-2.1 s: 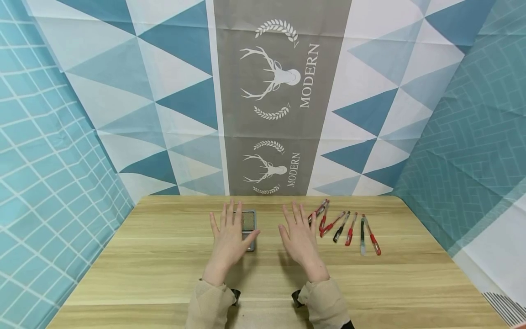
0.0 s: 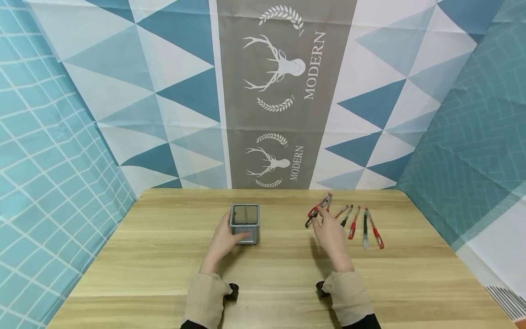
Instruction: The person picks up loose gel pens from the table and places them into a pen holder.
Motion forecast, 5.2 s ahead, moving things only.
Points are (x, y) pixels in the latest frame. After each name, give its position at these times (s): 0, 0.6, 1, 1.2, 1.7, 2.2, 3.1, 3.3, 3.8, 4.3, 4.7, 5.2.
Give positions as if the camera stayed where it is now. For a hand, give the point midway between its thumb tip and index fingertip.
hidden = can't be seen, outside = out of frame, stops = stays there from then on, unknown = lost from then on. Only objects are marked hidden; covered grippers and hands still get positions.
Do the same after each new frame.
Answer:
right hand: (311, 213) (335, 221) (351, 227) (354, 229) (360, 234) (362, 238) (361, 243) (362, 243) (363, 242) (365, 241) (367, 236) (369, 225)

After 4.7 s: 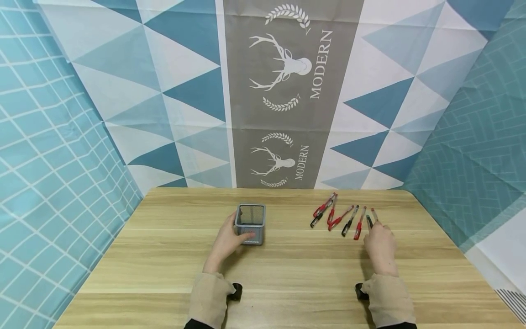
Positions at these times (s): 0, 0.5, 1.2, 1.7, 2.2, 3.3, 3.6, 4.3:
dark green gel pen with clear cap: (371, 223) (371, 223) (368, 225) (367, 229) (365, 223) (340, 214) (332, 213) (313, 206)
right hand: (373, 236) (375, 226) (378, 216) (377, 211) (373, 209) (350, 203) (347, 202) (322, 196)

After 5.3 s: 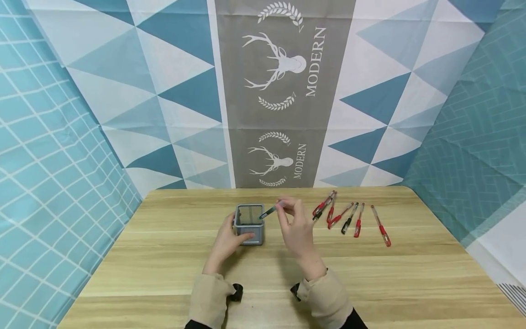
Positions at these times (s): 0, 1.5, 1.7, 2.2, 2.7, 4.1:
dark green gel pen with clear cap: (270, 211) (259, 222) stops
right hand: (274, 206) (253, 222) stops

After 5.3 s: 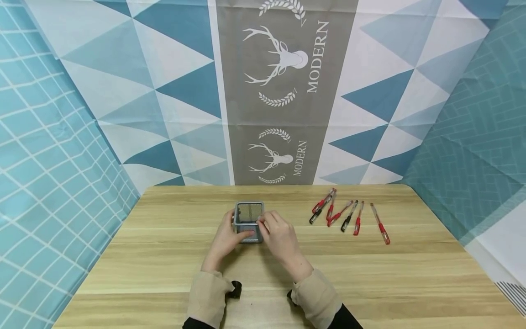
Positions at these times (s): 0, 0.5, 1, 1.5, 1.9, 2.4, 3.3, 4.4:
right hand: (254, 223) (259, 217) (283, 209) (300, 213) (315, 214) (325, 215) (355, 218) (371, 229)

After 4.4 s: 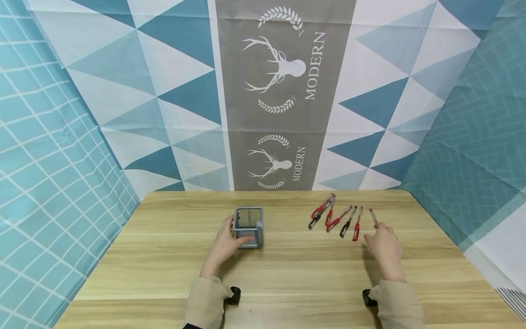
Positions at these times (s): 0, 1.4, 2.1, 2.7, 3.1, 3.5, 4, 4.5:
right hand: (370, 234) (377, 242) (380, 245) (383, 247) (382, 246) (382, 246) (385, 247) (393, 241)

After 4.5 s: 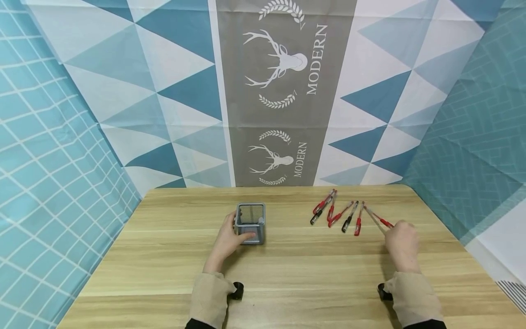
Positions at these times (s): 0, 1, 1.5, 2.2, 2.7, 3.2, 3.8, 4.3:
red gel pen: (383, 221) (388, 211) (386, 209) (377, 205) (363, 203) (345, 202) (321, 207) (298, 206)
right hand: (395, 237) (394, 211) (390, 206) (383, 199) (370, 195) (351, 194) (327, 195) (302, 200)

